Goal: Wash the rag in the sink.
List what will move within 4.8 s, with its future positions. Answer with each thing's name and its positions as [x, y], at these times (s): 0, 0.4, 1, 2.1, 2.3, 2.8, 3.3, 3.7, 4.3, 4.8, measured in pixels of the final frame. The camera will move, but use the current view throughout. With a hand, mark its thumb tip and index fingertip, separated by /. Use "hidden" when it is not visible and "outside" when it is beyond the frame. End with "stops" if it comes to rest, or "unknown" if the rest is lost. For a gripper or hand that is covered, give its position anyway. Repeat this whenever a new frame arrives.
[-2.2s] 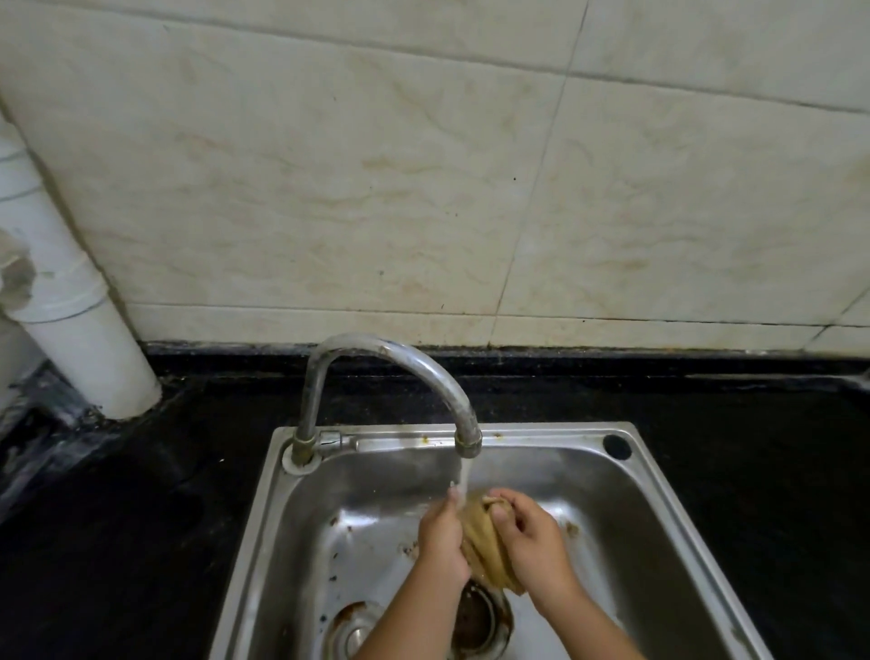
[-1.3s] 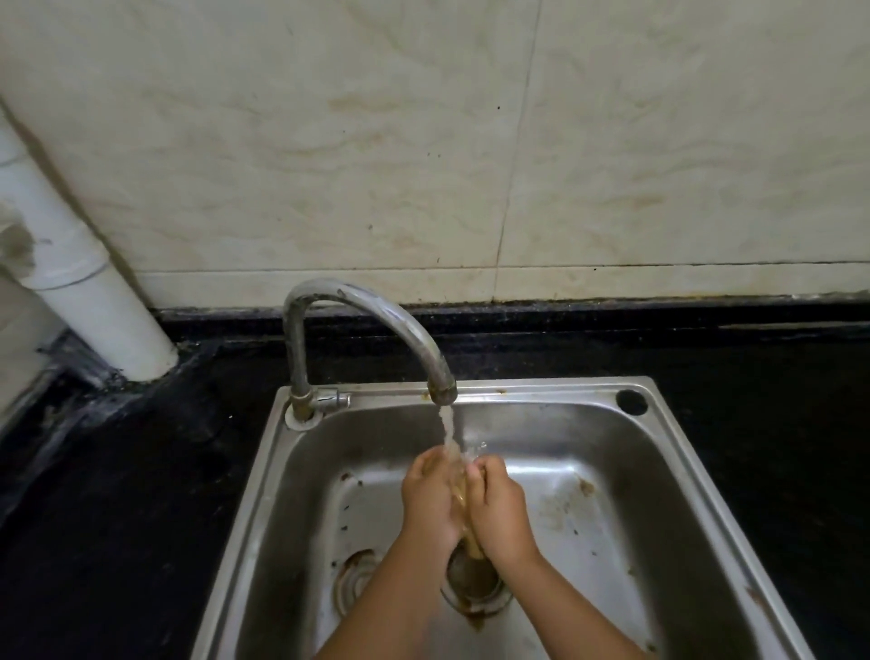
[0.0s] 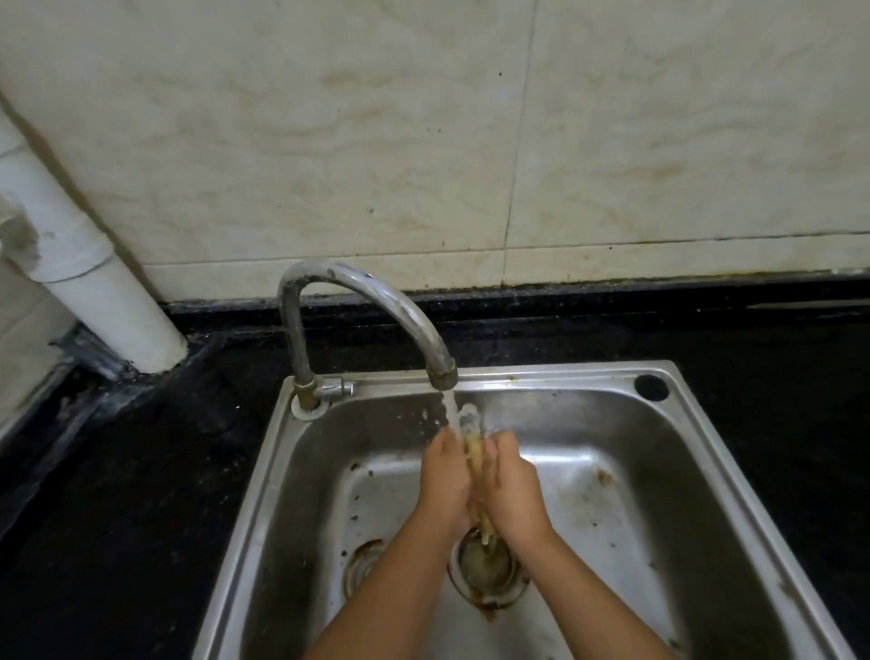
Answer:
yellow and white rag: [474, 469] [454, 472] [456, 442] [458, 450] [450, 466] [457, 486] [456, 459] [461, 462] [479, 463] [467, 446]
left hand: [464, 433]/[482, 438] [440, 419]/[448, 434] [437, 406]/[456, 419] [437, 410]/[442, 415] [438, 422]/[441, 411] [445, 423]/[464, 439] [443, 410]/[464, 432] [447, 431]/[445, 418] [451, 418]/[454, 443] [446, 416]/[472, 434]
right hand: [483, 437]/[482, 453] [461, 452]/[456, 474] [466, 437]/[459, 461] [489, 418]/[486, 435] [473, 444]/[465, 461] [467, 430]/[468, 448] [462, 427]/[460, 455] [478, 413]/[484, 432] [505, 428]/[497, 432] [481, 430]/[476, 451]

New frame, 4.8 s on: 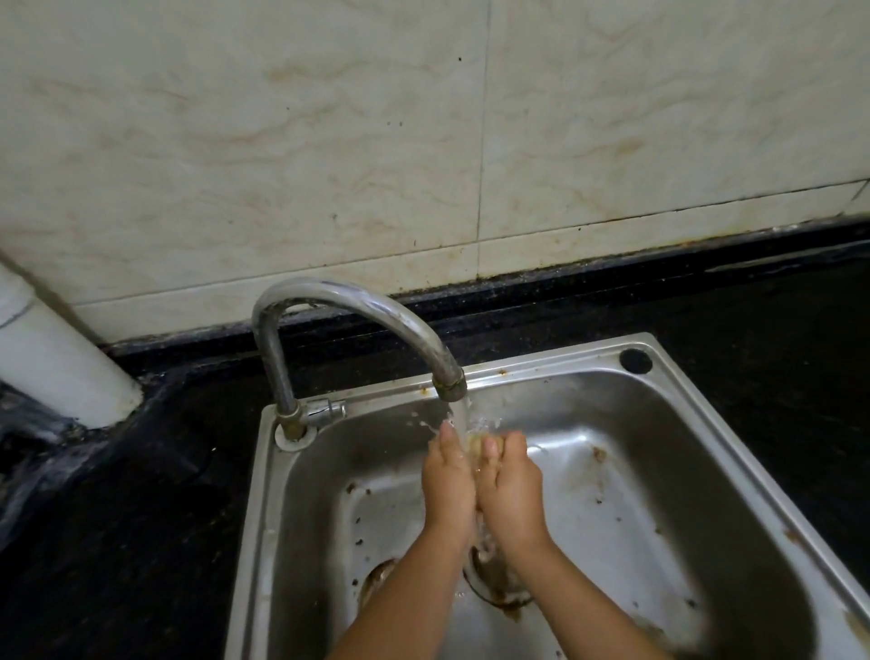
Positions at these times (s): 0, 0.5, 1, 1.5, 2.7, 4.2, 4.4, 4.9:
yellow and white rag: [474, 449] [469, 451] [456, 475] [457, 460] [464, 473] [472, 511] [493, 513] [485, 499]
left hand: [446, 421]/[476, 436] [443, 420]/[473, 435] [439, 440]/[451, 437] [419, 415]/[440, 433] [449, 465]/[450, 440] [445, 424]/[476, 450] [469, 436]/[501, 450] [452, 432]/[483, 454]
right hand: [486, 430]/[486, 454] [473, 428]/[477, 447] [465, 451]/[466, 465] [466, 452]/[460, 476] [486, 458]/[492, 462] [450, 453]/[462, 497] [483, 423]/[477, 454] [500, 427]/[493, 466]

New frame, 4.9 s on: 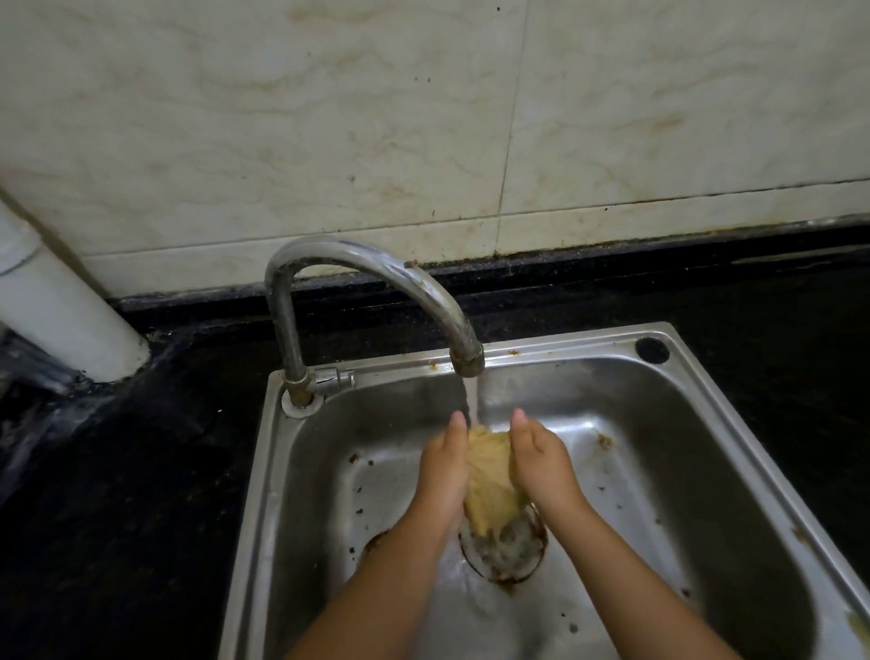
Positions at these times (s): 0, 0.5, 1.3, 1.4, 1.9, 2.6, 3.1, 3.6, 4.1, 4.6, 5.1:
yellow and white rag: [491, 478] [479, 454] [482, 456] [483, 459] [464, 443] [489, 469] [609, 553] [693, 590] [680, 558] [667, 533] [628, 467]
left hand: [462, 409]/[492, 433] [455, 417]/[465, 416] [451, 400]/[475, 410] [452, 399]/[472, 407] [352, 368]/[356, 372] [516, 505]/[483, 438] [609, 602]/[586, 495] [657, 566]/[669, 532] [650, 589]/[663, 578] [677, 589]/[690, 576] [641, 499]/[641, 509]
right hand: [511, 407]/[502, 446] [500, 404]/[481, 405] [482, 399]/[493, 451] [488, 401]/[497, 445] [475, 391]/[484, 430] [513, 425]/[499, 447] [656, 561]/[648, 496] [696, 648]/[695, 499] [740, 559]/[691, 463] [691, 521]/[678, 511] [696, 538]/[654, 427]

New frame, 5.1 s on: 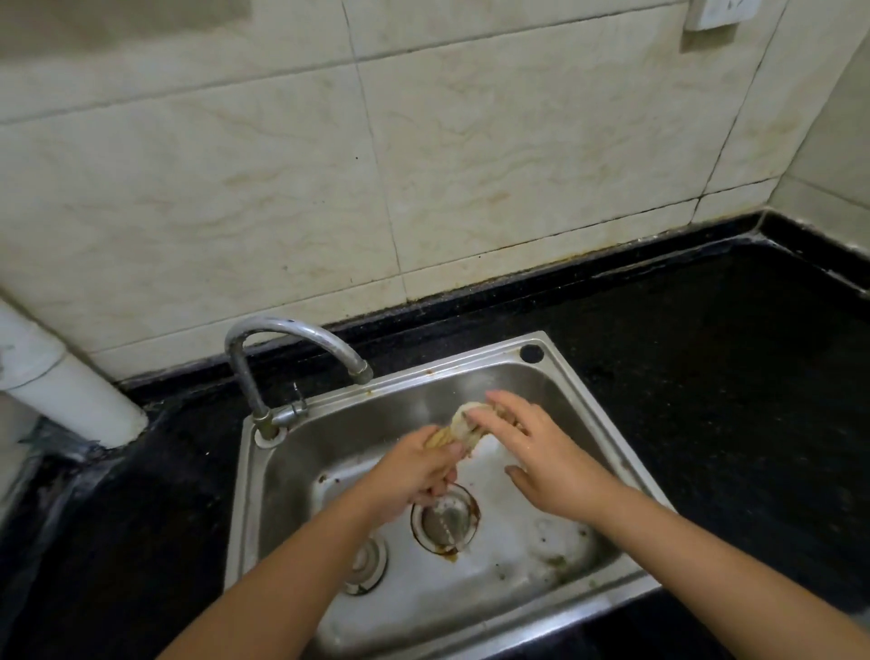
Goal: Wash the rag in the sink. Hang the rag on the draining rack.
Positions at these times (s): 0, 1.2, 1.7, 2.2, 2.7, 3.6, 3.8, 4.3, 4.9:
yellow and white rag: [458, 429] [487, 421] [504, 437] [512, 491] [488, 443] [377, 364] [388, 378] [400, 432] [326, 327]
left hand: [464, 446]/[462, 450] [488, 427]/[488, 432] [520, 457]/[500, 463] [511, 497]/[490, 477] [480, 458]/[466, 409] [357, 374]/[355, 364] [365, 399]/[351, 389] [358, 432]/[365, 404] [285, 323]/[303, 327]
right hand: [512, 468]/[469, 401] [519, 431]/[490, 380] [514, 434]/[524, 422] [535, 505]/[541, 508] [496, 461]/[498, 427] [414, 359]/[401, 370] [420, 386]/[410, 315] [411, 441]/[405, 433] [376, 340]/[370, 345]

